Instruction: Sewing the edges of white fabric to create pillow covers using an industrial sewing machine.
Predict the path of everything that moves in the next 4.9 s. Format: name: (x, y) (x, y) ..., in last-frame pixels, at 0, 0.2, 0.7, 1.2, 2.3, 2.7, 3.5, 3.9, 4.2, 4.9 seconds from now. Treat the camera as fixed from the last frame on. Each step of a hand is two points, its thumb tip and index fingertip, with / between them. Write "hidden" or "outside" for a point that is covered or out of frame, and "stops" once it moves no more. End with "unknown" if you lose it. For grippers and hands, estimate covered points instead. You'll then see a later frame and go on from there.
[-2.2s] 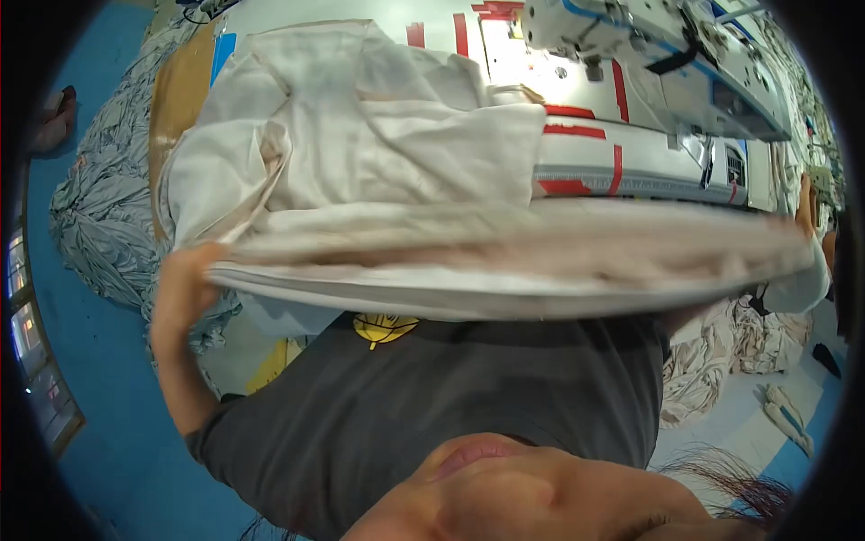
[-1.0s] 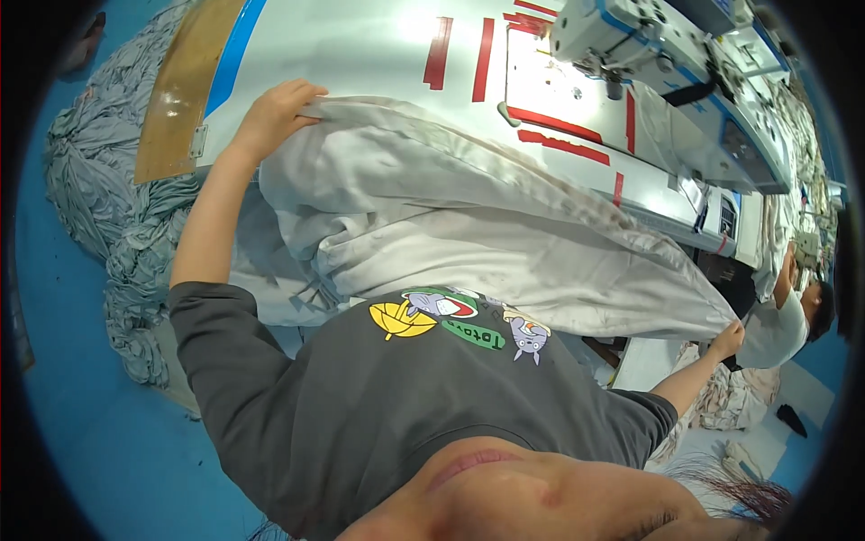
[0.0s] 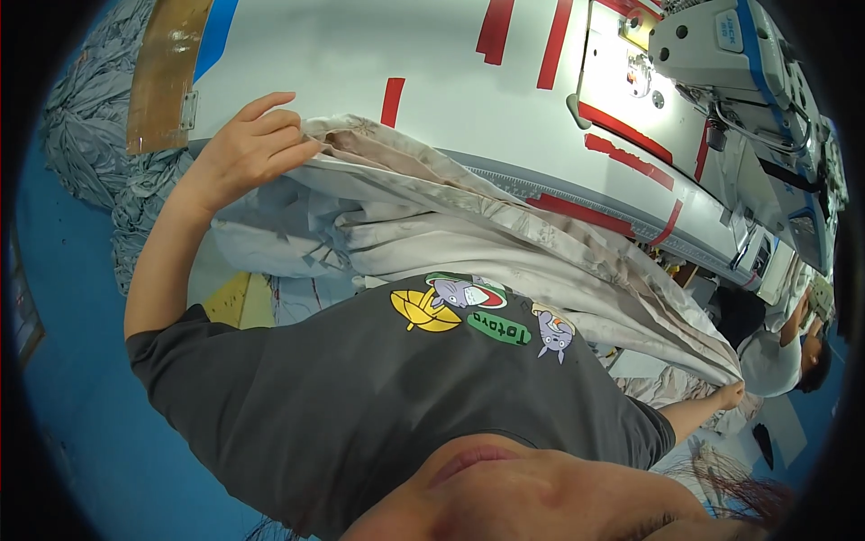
white floral fabric cover with beige lining: (487, 233) (485, 234) (493, 235) (484, 230) (492, 233) (495, 230) (496, 235) (487, 256) (532, 258) (527, 246)
left hand: (291, 147)/(311, 143) (295, 148)/(333, 138) (269, 171)/(272, 176) (194, 190)/(188, 181) (276, 150)/(278, 135) (288, 121)/(292, 100) (198, 152)/(205, 138) (146, 220)/(150, 208) (140, 204)/(145, 203) (147, 200)/(147, 199)
right hand: (744, 379)/(741, 381) (745, 377)/(741, 380) (750, 380)/(745, 383) (752, 353)/(748, 356) (745, 353)/(742, 356) (744, 352)/(741, 356) (745, 349)/(743, 351) (735, 339)/(732, 342) (738, 316)/(737, 319) (718, 319)/(717, 322)

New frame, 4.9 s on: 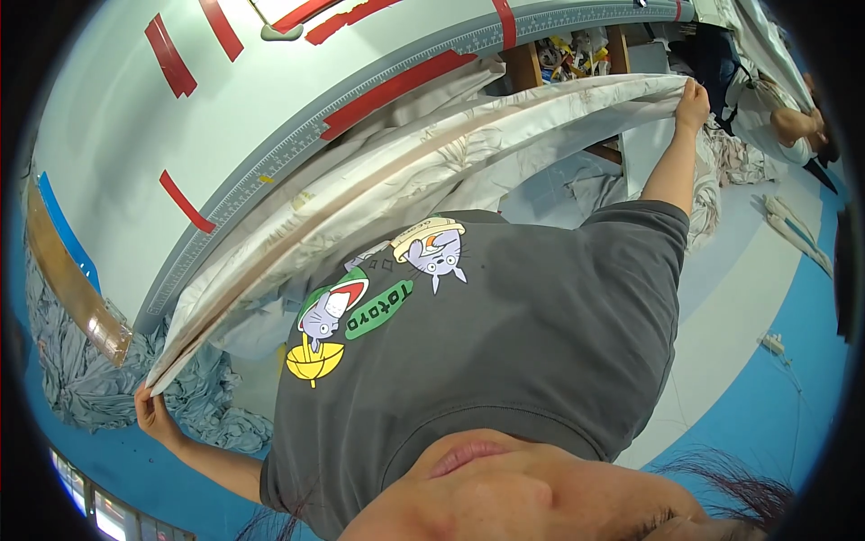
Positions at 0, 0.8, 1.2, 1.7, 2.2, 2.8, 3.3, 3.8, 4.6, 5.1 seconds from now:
white floral fabric cover with beige lining: (385, 176) (377, 186) (382, 189) (380, 192) (375, 199) (366, 191) (277, 236) (260, 244) (370, 151) (377, 148)
left hand: (154, 389)/(153, 389) (165, 376)/(164, 374) (164, 376)/(164, 376) (161, 377)/(161, 376) (159, 382)/(157, 378) (159, 388)/(155, 383) (159, 344)/(151, 343) (144, 326)/(144, 329) (134, 330)/(138, 335) (136, 336)/(139, 338)
right hand: (688, 77)/(690, 82) (611, 85)/(615, 90) (481, 136)/(472, 117) (465, 152)/(454, 143) (484, 161)/(479, 147) (578, 71)/(567, 60) (530, 20)/(533, 15) (514, 19)/(517, 16) (495, 13)/(496, 7) (492, 14)/(498, 10)

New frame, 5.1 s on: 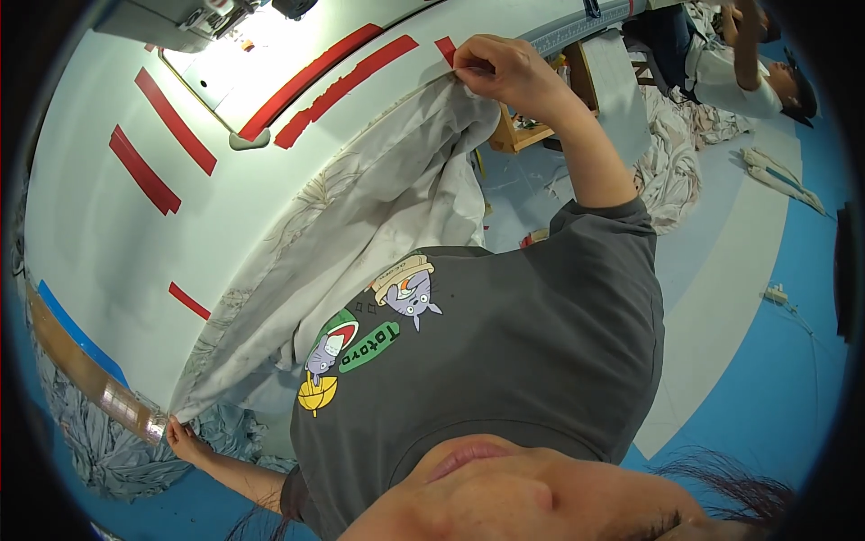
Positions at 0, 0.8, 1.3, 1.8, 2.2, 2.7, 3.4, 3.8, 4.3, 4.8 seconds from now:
white floral fabric cover with beige lining: (372, 216) (453, 160) (463, 143) (440, 140) (439, 138) (432, 148) (449, 145) (444, 151) stops
orange pencil: hidden hidden hidden hidden (562, 110) (502, 111) (563, 60) (522, 96) (505, 105) (519, 89)
left hand: (170, 419)/(173, 420) (420, 91)/(421, 77) (406, 89)/(406, 82) (401, 74)/(392, 71) (413, 72)/(404, 68) (420, 72)/(409, 70) (420, 72)/(412, 71) stops
right hand: (462, 69)/(467, 63) (444, 77)/(444, 68) (545, 93)/(543, 85) (519, 120)/(520, 122) (559, 110)/(558, 113) (481, 95)/(467, 101) (551, 61)/(534, 24) (540, 80)/(486, 85) (465, 86)/(462, 89) (486, 75)/(479, 83)

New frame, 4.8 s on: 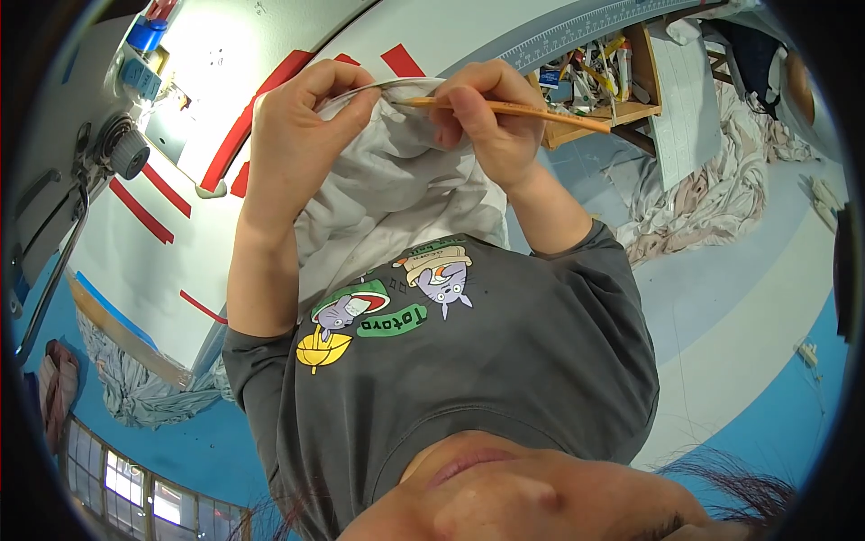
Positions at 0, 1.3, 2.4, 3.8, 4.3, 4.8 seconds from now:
white floral fabric cover with beige lining: (399, 196) (392, 201) (388, 215) (379, 293) (426, 299) (443, 319)
orange pencil: (503, 110) (621, 138) hidden hidden hidden hidden
left hand: (374, 93)/(367, 89) (362, 134)/(353, 127) (366, 138)/(346, 124) (344, 310)/(345, 310) (347, 257)/(361, 244) (395, 319)/(396, 329)
right hand: (451, 93)/(448, 102) (614, 106)/(616, 94) (463, 136)/(464, 109) (438, 260)/(442, 257) (583, 334)/(610, 313) (645, 317)/(664, 320)

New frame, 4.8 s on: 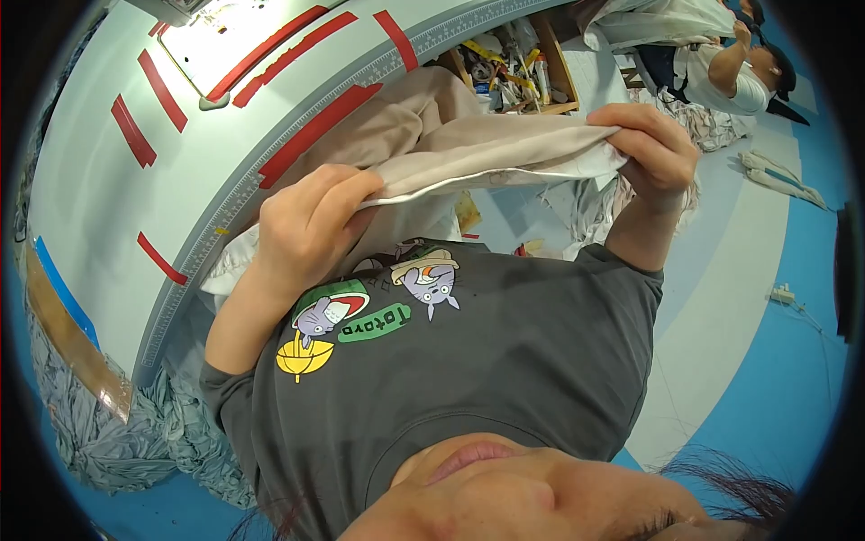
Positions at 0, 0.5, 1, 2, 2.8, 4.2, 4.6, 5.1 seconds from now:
white floral fabric cover with beige lining: (426, 169) (428, 159) (341, 184) (333, 171) (289, 153) (310, 149) (315, 141) (320, 139)
left hand: (373, 201)/(381, 178) (394, 175)/(400, 166) (184, 273)/(163, 271) (143, 260)/(140, 269) (154, 184)/(136, 178) (224, 98)/(196, 97) (222, 103)/(211, 79) (220, 97)/(208, 106)
right hand: (598, 146)/(611, 133) (589, 97)/(598, 89) (454, 136)/(463, 120) (456, 39)/(462, 34) outside outside outside outside

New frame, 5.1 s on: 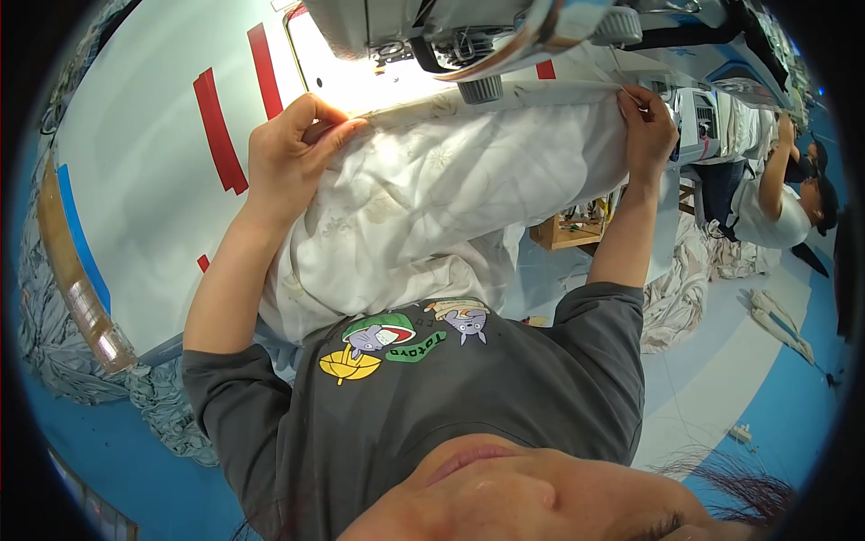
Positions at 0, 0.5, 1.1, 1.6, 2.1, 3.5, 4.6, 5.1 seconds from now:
white floral fabric cover with beige lining: (426, 203) (451, 213) (407, 212) (407, 210) (407, 207) (400, 209) stops
left hand: (356, 125)/(340, 126) (347, 119)/(341, 116) (360, 118)/(356, 110) (362, 105)/(352, 93) (357, 79)/(354, 69) (345, 91)/(340, 77) (337, 74)/(329, 65) (335, 99)/(317, 55)
right hand: (623, 94)/(628, 87) (615, 93)/(625, 85) (383, 114)/(393, 95) (446, 100)/(423, 87) (454, 50)/(436, 34) (484, 25)/(479, 16) (486, 33)/(489, 30) (481, 57)/(486, 57)

